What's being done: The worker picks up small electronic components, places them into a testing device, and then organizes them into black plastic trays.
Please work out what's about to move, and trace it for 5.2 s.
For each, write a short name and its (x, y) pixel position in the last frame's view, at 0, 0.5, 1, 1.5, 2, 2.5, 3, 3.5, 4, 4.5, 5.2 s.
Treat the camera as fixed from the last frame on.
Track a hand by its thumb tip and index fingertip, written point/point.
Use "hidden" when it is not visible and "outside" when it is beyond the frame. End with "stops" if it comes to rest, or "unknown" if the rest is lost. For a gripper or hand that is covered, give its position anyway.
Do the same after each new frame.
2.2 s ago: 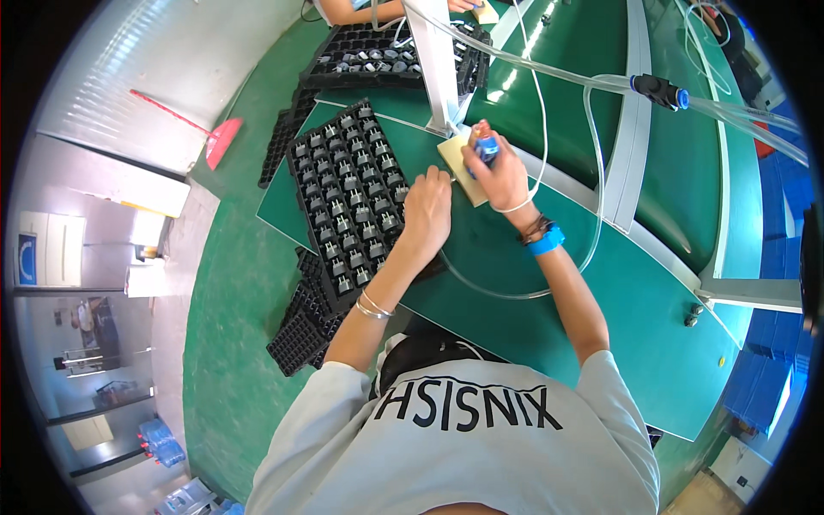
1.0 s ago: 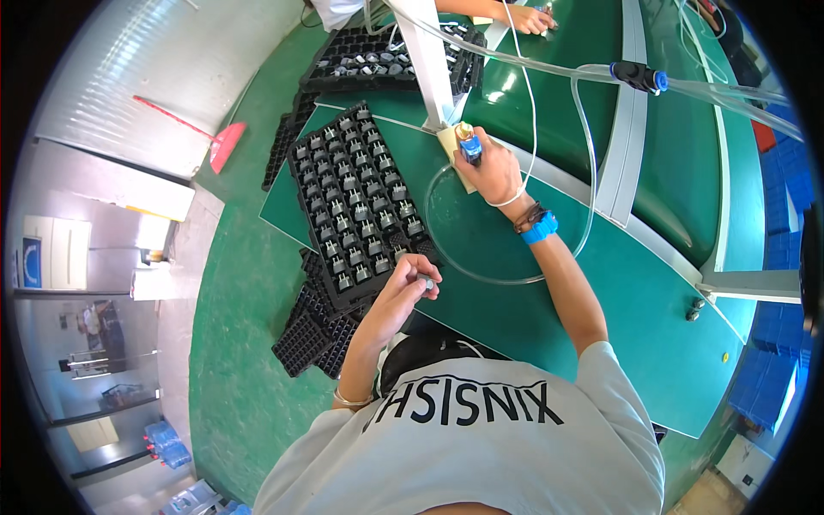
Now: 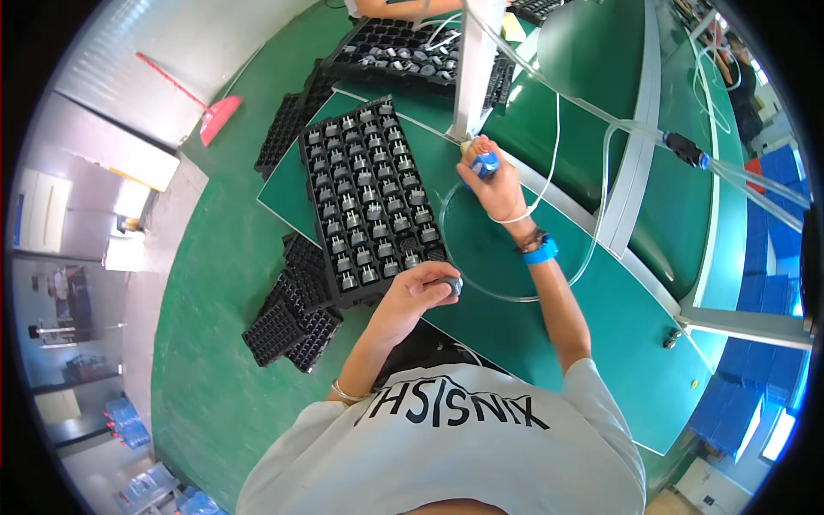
blue and amber handheld tester with white cable: (482, 161) (462, 169) (486, 220) (514, 171) (499, 161) stops
small grey plug adapter: (451, 286) (414, 246) (462, 247) hidden hidden hidden hidden hidden hidden hidden hidden
left hand: (448, 290)/(455, 272) (422, 254)/(417, 230) (459, 258)/(447, 238) (397, 264)/(396, 250) (417, 269)/(413, 256) (420, 271)/(419, 260) outside (677, 428)/(653, 443) (418, 266)/(420, 253) (406, 263)/(414, 248) (420, 275)/(422, 258)
right hand: (463, 168)/(475, 148) (445, 164)/(450, 154) (485, 203)/(461, 204) (511, 170)/(512, 149) (481, 178)/(503, 145) (478, 182)/(502, 147) (480, 181)/(503, 147) (480, 179)/(502, 145) (481, 175)/(499, 147) stops

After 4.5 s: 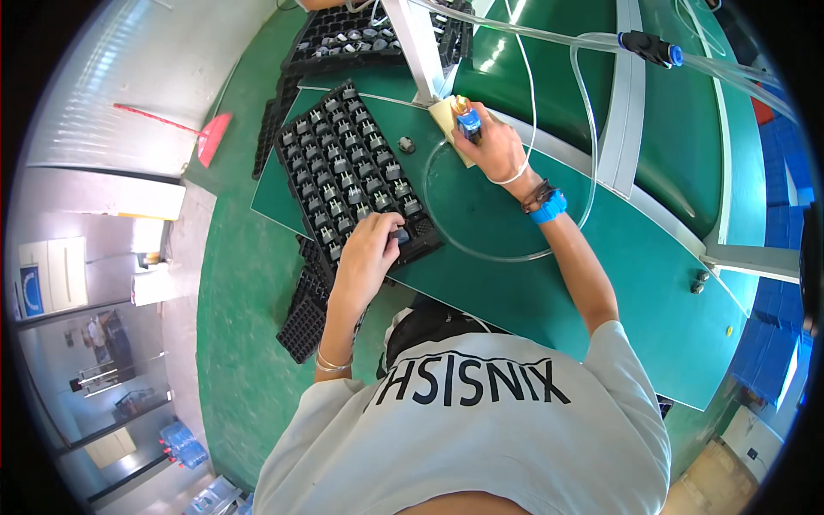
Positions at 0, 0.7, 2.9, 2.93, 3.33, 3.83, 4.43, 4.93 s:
blue and amber handheld tester with white cable: (467, 120) (468, 117) (472, 117) (473, 116) (508, 77) (526, 70) (460, 183) (486, 127)
small grey plug adapter: (399, 236) (398, 243) hidden hidden hidden hidden (505, 35) (505, 35)
small grey plug adapter: hidden hidden (380, 248) (379, 247) (375, 251) (410, 221) (429, 221) hidden
left hand: (394, 242)/(399, 224) (404, 251)/(404, 234) (376, 254)/(370, 243) (374, 255)/(367, 243) (368, 250)/(373, 238) (410, 231)/(399, 209) (423, 231)/(416, 208) (364, 245)/(354, 230)
right hand: (457, 132)/(468, 105) (453, 130)/(468, 102) (458, 135)/(472, 102) (458, 135)/(472, 102) (492, 77)/(502, 68) (514, 65)/(517, 55) (452, 171)/(434, 172) (472, 132)/(469, 122)

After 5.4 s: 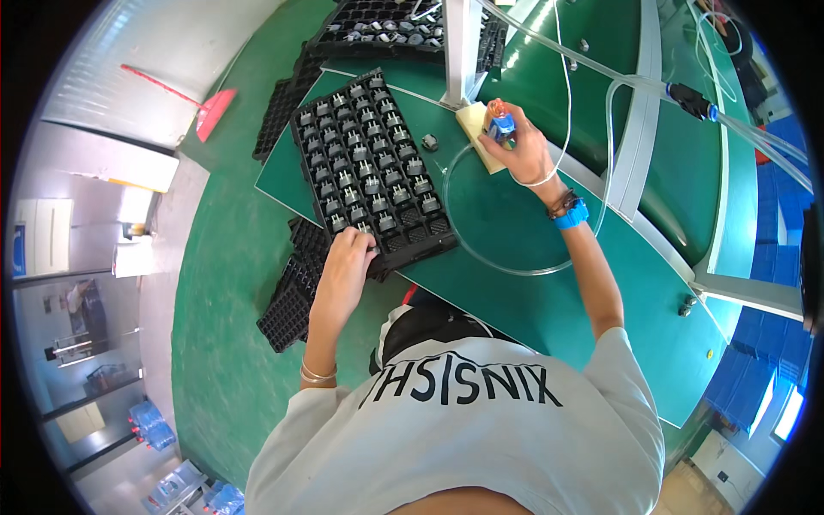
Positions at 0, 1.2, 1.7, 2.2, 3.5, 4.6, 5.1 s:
blue and amber handheld tester with white cable: (501, 122) (567, 73) (478, 171) (478, 193) (502, 121) (472, 187) (478, 202)
small grey plug adapter: (369, 245) (388, 236) (448, 213) (454, 228) hidden (575, 41) (575, 41)
small grey plug adapter: (352, 258) (352, 258) (352, 258) (352, 258) (356, 257) (443, 225) (449, 227)
left hand: (372, 255)/(370, 245) (373, 243)/(377, 223) (444, 223)/(434, 198) (452, 237)/(445, 215) (344, 255)/(349, 248) (444, 237)/(434, 212) (448, 239)/(434, 214)
right hand: (485, 138)/(501, 106) (555, 71)/(565, 66) (486, 148)/(459, 146) (481, 176)/(452, 180) (485, 127)/(499, 105) (477, 170)/(452, 166) (478, 190)/(460, 179)

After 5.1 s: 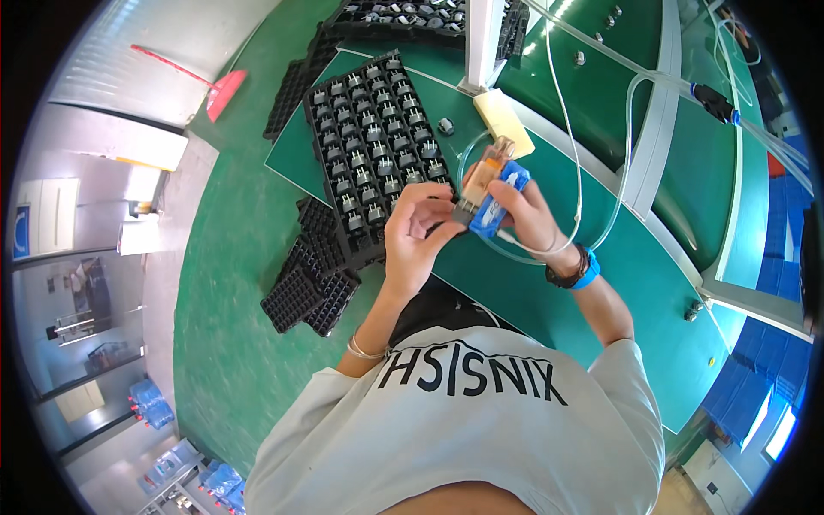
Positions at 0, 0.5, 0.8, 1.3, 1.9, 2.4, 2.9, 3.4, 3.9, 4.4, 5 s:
blue and amber handheld tester with white cable: (494, 189) (524, 115) (523, 114) (523, 114) (493, 109) (487, 109) (490, 170) (529, 121) (521, 114) (502, 112) (470, 129)
small grey plug adapter: (463, 212) hidden hidden hidden hidden hidden (463, 119) stops
small grey plug adapter: hidden hidden (445, 189) (443, 198) (445, 209) (438, 195) (462, 196) hidden hidden hidden hidden
left hand: (462, 225)/(449, 198) (443, 196)/(438, 184) (444, 195)/(442, 183) (434, 195)/(440, 189) (442, 209)/(445, 195) (439, 204)/(434, 177) (469, 210)/(458, 180) (427, 199)/(421, 179) (445, 196)/(442, 185) (378, 203)/(370, 188) (403, 202)/(400, 189)
right hand: (495, 177)/(477, 165) (512, 125)/(522, 100) (501, 132)/(522, 95) (503, 131)/(520, 99) (475, 117)/(487, 102) (471, 112)/(474, 96) (491, 158)/(466, 155) (517, 124)/(526, 101) (499, 132)/(521, 95) (488, 120)/(495, 105) (454, 136)/(461, 115)

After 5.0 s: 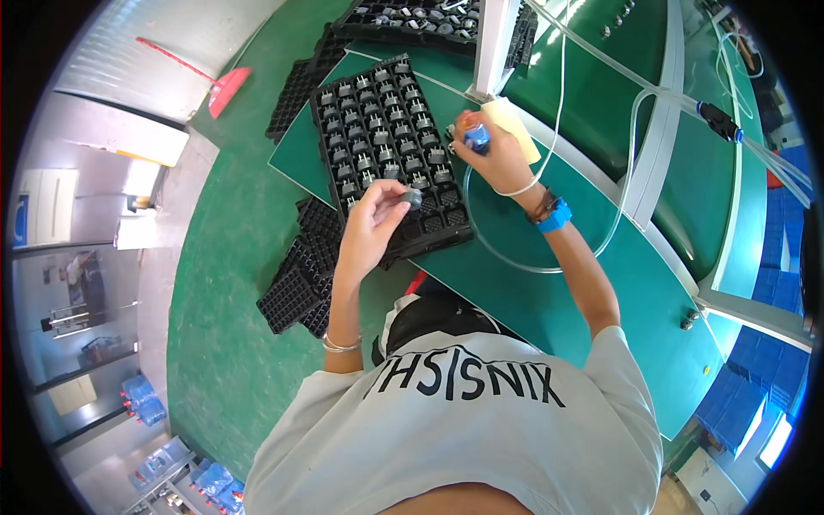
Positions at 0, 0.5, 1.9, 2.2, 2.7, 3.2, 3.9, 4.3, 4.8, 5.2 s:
blue and amber handheld tester with white cable: (475, 136) (495, 173) (528, 120) (527, 122) (523, 121) (521, 122) stops
small grey plug adapter: (412, 198) (471, 203) hidden hidden hidden hidden hidden hidden hidden hidden
small grey plug adapter: (381, 217) (381, 217) (381, 217) (381, 217) (381, 216) (410, 216) hidden hidden hidden hidden
left hand: (407, 207)/(405, 194) (466, 213)/(466, 188) (375, 210)/(372, 198) (380, 219)/(375, 204) (375, 222)/(374, 209) (395, 214)/(397, 202) (519, 155)/(509, 117) (519, 159)/(511, 124) stops
right hand: (459, 143)/(466, 122) (499, 146)/(475, 146) (519, 126)/(527, 104) (512, 131)/(527, 108) (500, 138)/(523, 106) (506, 141)/(520, 108) (528, 130)/(522, 112) (531, 125)/(518, 110) (530, 141)/(526, 108) (526, 161)/(524, 111)

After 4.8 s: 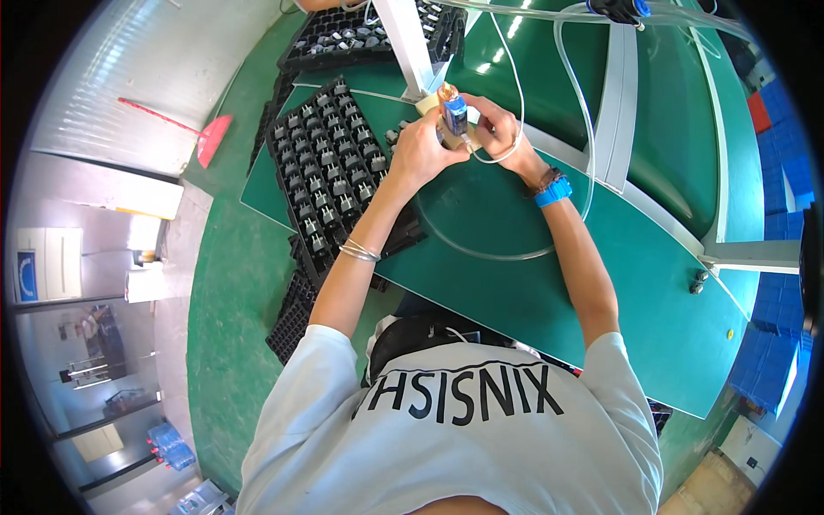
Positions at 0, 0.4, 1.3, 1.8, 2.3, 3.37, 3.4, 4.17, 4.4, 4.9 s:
blue and amber handheld tester with white cable: (453, 111) (457, 111) (459, 111) (458, 113) (462, 110) (523, 65) (532, 58) (434, 176) (437, 186) (477, 113)
small grey plug adapter: hidden hidden (458, 127) hidden hidden hidden hidden (492, 27) stops
small grey plug adapter: hidden hidden hidden (380, 214) (370, 231) (375, 233) (376, 233) (406, 216) (408, 218) hidden
left hand: (470, 151)/(452, 117) (470, 150)/(453, 117) (428, 148)/(415, 126) (379, 219)/(386, 201) (374, 235)/(379, 217) (374, 238)/(379, 217) (374, 237)/(379, 215) (405, 228)/(396, 203) (415, 232)/(397, 201) (326, 247)/(320, 231)
right hand: (478, 127)/(465, 95) (478, 149)/(464, 99) (485, 119)/(476, 94) (456, 150)/(456, 95) (452, 124)/(459, 99) (503, 66)/(510, 61) (513, 56)/(522, 51) (427, 152)/(406, 162) (424, 175)/(406, 178) (464, 116)/(469, 98)

